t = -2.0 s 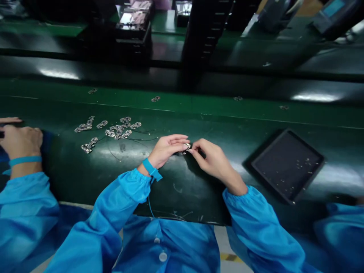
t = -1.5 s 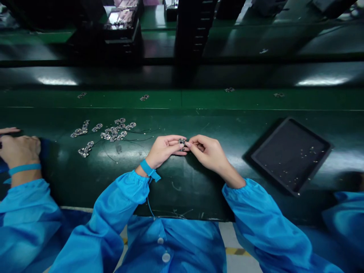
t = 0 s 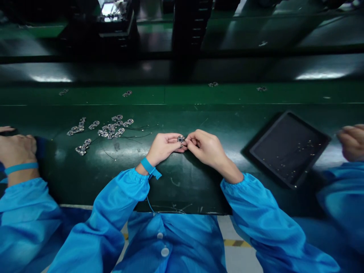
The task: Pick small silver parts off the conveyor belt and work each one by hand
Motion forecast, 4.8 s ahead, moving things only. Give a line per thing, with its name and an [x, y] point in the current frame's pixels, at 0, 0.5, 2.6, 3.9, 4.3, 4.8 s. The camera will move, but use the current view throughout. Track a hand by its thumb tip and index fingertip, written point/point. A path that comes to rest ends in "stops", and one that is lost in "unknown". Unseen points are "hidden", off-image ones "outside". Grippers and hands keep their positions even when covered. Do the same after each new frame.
small silver metal part: [181, 139] [181, 140] [138, 94] stops
small silver metal part: [213, 84] [213, 84] [184, 87] [179, 137] stops
right hand: [189, 143]/[188, 144] [187, 142]/[188, 143] [190, 88]/[192, 90] [188, 141]/[187, 143] stops

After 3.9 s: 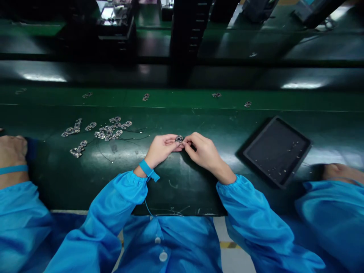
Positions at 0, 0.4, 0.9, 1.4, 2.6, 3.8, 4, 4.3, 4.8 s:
small silver metal part: [179, 140] [180, 139] [180, 140] [180, 141] [180, 145] [130, 102] stops
small silver metal part: [217, 95] [217, 95] [217, 95] [217, 95] [217, 95] [217, 95] [217, 95] [164, 92] [156, 132]
left hand: [184, 143]/[183, 139] [184, 142]/[184, 141] [184, 143]/[185, 142] [183, 144]/[183, 142] [180, 149]/[186, 149] [179, 143]/[180, 140] [177, 144]/[180, 141] [176, 143]/[179, 141] [165, 126]/[177, 136]
right hand: [186, 144]/[185, 145] [186, 146]/[186, 147] [186, 146]/[185, 146] [188, 144]/[187, 145] [186, 142]/[184, 144] [185, 102]/[187, 104] [179, 101]/[183, 100] [180, 94]/[183, 95] [183, 127]/[182, 127]

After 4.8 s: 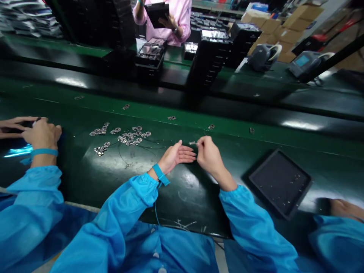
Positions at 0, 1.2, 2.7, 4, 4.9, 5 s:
small silver metal part: [193, 143] [205, 152] [201, 154] [196, 158] [181, 112] [181, 112]
small silver metal part: [211, 127] [211, 127] [211, 127] [211, 127] [211, 127] [158, 118]
left hand: [183, 140]/[192, 151] [196, 157]/[195, 150] [195, 160]/[195, 155] [196, 163]/[198, 161] [191, 161]/[194, 157] [191, 161]/[194, 157]
right hand: [199, 144]/[198, 144] [197, 159]/[195, 159] stops

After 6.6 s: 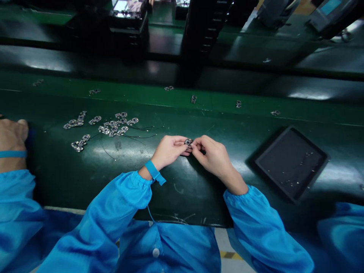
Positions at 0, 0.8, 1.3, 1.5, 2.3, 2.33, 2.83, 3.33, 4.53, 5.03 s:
small silver metal part: [188, 142] [188, 143] [188, 143] [188, 144] [189, 144] [189, 145] [188, 147] [166, 85] [140, 76] [140, 76]
small silver metal part: [193, 99] [193, 99] [193, 99] [193, 99] [193, 99] [193, 99] [193, 99] [193, 99] [193, 99] [165, 116]
left hand: [192, 146]/[193, 143] [191, 148]/[194, 145] [192, 147]/[194, 144] [192, 148]/[194, 145] [191, 148]/[195, 146] [190, 148]/[195, 146] [188, 150]/[193, 148] [186, 145]/[186, 141] [183, 142]/[186, 140] [178, 131]/[168, 114]
right hand: [194, 147]/[194, 148] [194, 147]/[193, 147] [196, 145]/[195, 146] [195, 145]/[195, 146] [194, 145]/[192, 143] [194, 145]/[191, 144] [194, 145]/[192, 147] [174, 80]/[175, 84] [169, 104]/[170, 105] [177, 110]/[183, 118]

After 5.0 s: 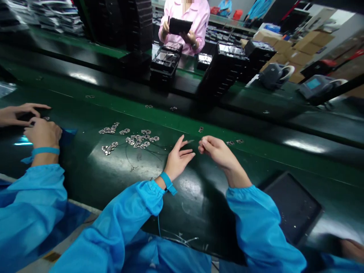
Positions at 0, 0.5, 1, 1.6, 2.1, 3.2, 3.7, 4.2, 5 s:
small silver metal part: [191, 141] [200, 159] [203, 163] [207, 165] [210, 166] [217, 170] [216, 169] [218, 154] [220, 133]
left hand: [196, 155]/[188, 139] [205, 164]/[203, 162] [204, 166]/[205, 165] [204, 168]/[205, 167] [204, 167]/[205, 168] [207, 173]/[207, 173] [205, 171]/[206, 171] [202, 168]/[203, 165] [200, 168]/[200, 169]
right hand: [200, 139]/[201, 145] [210, 166]/[212, 169] [208, 169]/[205, 169] stops

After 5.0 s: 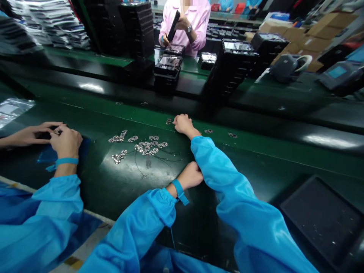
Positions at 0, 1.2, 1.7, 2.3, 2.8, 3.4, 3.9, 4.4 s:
small silver metal part: [169, 121] [198, 164] [199, 165] [198, 166] [198, 167] [198, 169] [205, 165] [228, 129]
left hand: [213, 176]/[214, 176] [215, 172]/[217, 172] [215, 175]/[217, 174] [216, 176]/[216, 175] [215, 177]/[218, 178] [217, 180]/[218, 179] [219, 181]/[216, 167] [213, 179]/[216, 176]
right hand: [175, 123]/[175, 124] [221, 177]/[217, 176] [220, 176]/[219, 177] [221, 177]/[219, 178] [218, 177]/[218, 178] [220, 176]/[218, 177] [226, 170]/[223, 171] [225, 131]/[227, 131]

